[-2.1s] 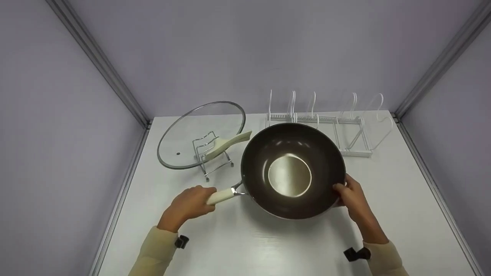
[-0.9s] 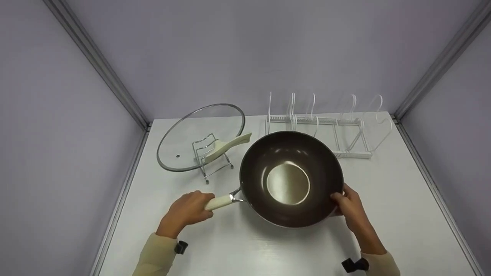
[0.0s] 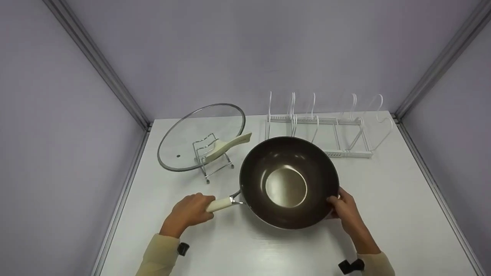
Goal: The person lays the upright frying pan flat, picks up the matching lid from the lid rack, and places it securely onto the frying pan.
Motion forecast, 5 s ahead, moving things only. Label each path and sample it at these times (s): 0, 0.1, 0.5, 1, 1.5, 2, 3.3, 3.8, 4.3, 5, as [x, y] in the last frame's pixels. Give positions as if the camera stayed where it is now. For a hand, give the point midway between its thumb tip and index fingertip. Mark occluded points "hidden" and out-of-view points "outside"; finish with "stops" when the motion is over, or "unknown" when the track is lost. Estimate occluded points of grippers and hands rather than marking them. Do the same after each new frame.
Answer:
left hand: [214, 210] [214, 209] [214, 210] [214, 210] [213, 211] [213, 211] [213, 210] [213, 210] [221, 206] [219, 193]

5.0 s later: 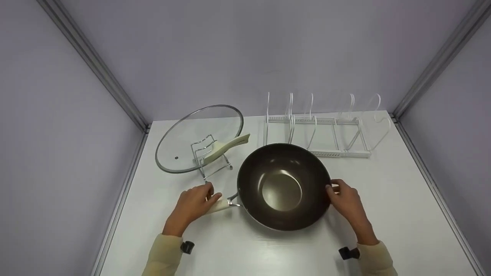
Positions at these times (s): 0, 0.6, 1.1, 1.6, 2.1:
left hand: [218, 194] [217, 180] [218, 170] [217, 163] [214, 159]
right hand: [328, 182] [330, 176] [316, 169] [299, 161] [284, 153]

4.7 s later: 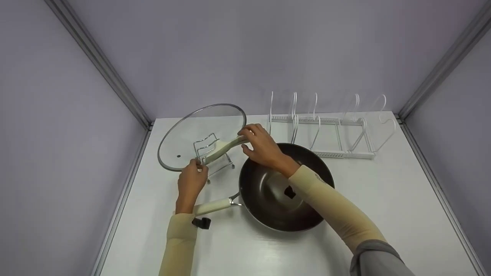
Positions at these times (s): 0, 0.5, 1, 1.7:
right hand: [241, 139] [237, 139] [234, 140] [231, 143]

